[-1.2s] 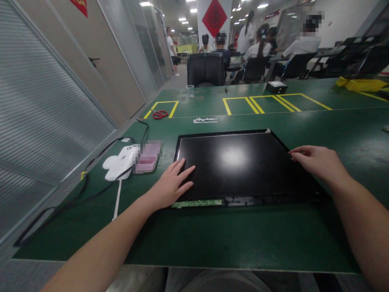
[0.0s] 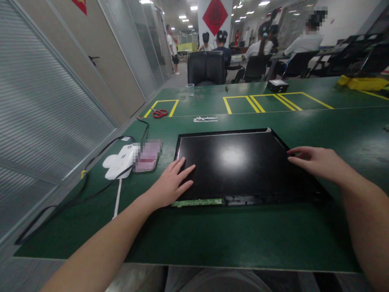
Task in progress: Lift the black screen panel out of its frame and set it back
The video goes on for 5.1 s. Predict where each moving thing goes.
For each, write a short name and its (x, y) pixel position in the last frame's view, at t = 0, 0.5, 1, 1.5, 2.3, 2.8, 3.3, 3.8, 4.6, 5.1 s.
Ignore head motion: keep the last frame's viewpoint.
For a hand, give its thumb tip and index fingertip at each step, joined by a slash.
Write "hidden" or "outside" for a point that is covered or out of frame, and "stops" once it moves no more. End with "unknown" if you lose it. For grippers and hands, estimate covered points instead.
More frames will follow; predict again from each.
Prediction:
right hand: (287, 158)/(287, 156) (291, 190)/(279, 153) (290, 190)/(279, 155) (295, 192)/(282, 154) (295, 192)/(282, 154) (295, 192)/(282, 153) (294, 191)/(282, 152) (296, 191)/(281, 153) (294, 188)/(282, 152) (293, 187)/(282, 151)

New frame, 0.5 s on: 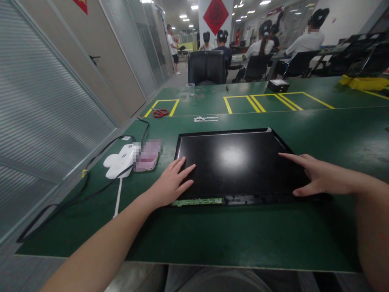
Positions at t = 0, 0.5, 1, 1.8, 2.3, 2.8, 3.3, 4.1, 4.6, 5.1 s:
right hand: (291, 190)/(280, 153) (290, 190)/(280, 155) (295, 192)/(283, 154) (295, 192)/(282, 154) (295, 192)/(282, 153) (295, 191)/(283, 152) (297, 191)/(282, 153) (294, 188)/(283, 152) (293, 187)/(283, 151) (286, 171)/(281, 150)

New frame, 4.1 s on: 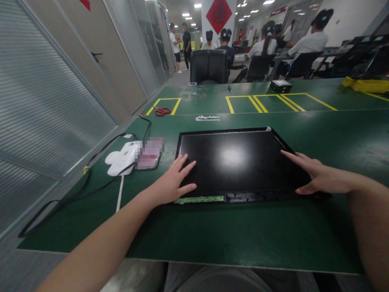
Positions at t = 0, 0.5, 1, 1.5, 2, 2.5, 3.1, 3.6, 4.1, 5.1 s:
black screen panel: (241, 161) (241, 161) (241, 161) (241, 161) (241, 161) (241, 161) (237, 157) (237, 157) (239, 155) (258, 141)
left hand: (195, 185)/(195, 163) (195, 185)/(196, 163) (195, 185)/(195, 164) (190, 176)/(193, 163) (180, 168)/(181, 153) (177, 161)/(178, 147) (178, 154)/(178, 148) (184, 163)/(182, 149) (185, 161)/(184, 143) (166, 146)/(175, 137)
right hand: (295, 189)/(284, 153) (294, 188)/(284, 152) (287, 171)/(282, 151) (290, 162)/(288, 149) (294, 160)/(294, 150) (293, 159)/(294, 150) (295, 158)/(293, 150) (292, 158)/(291, 151) (287, 153)/(287, 152) (326, 142)/(316, 125)

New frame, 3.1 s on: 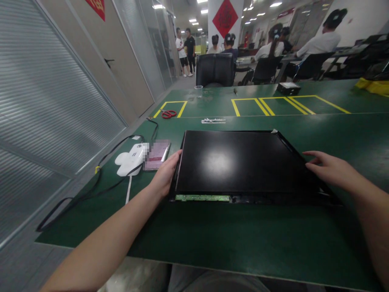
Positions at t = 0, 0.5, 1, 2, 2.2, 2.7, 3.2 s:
black screen panel: (244, 161) (243, 161) (244, 160) (263, 147) (268, 141) (341, 133) (356, 139)
left hand: (184, 156)/(183, 150) (190, 166)/(188, 151) (191, 164)/(190, 146) (173, 149)/(182, 140) (178, 154)/(177, 143) (195, 178)/(189, 155) unknown
right hand: (304, 163)/(301, 155) (301, 163)/(300, 156) (295, 157)/(296, 156) (339, 147)/(327, 130) (341, 151)/(335, 133) (364, 149)/(384, 143) (372, 150)/(386, 149)

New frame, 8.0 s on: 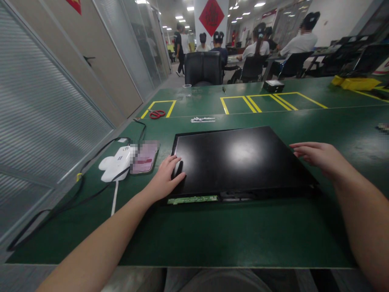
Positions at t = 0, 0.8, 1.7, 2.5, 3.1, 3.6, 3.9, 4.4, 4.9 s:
left hand: (184, 174)/(182, 160) (182, 172)/(180, 159) (181, 172)/(177, 158) (181, 171)/(177, 158) (180, 171)/(178, 158) (172, 169)/(178, 159) (171, 170)/(178, 159) (172, 163)/(171, 150) (175, 160)/(169, 150)
right hand: (293, 150)/(290, 149) (297, 150)/(291, 149) (281, 185)/(271, 148) (281, 184)/(269, 148) (279, 179)/(271, 148) (284, 157)/(282, 149) stops

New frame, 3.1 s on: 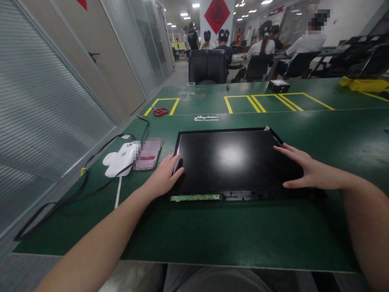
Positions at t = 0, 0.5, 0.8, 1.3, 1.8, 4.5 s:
black screen panel: (238, 160) (238, 160) (238, 160) (237, 158) (237, 157) (332, 129)
left hand: (183, 169)/(180, 156) (174, 166)/(180, 156) (174, 167)/(181, 157) (175, 160)/(174, 147) (178, 158)/(172, 147) (192, 178)/(190, 158)
right hand: (282, 180)/(274, 148) (288, 158)/(286, 150) (287, 158)/(286, 150) (287, 158)/(285, 150) (287, 158)/(285, 150) outside/(383, 142)

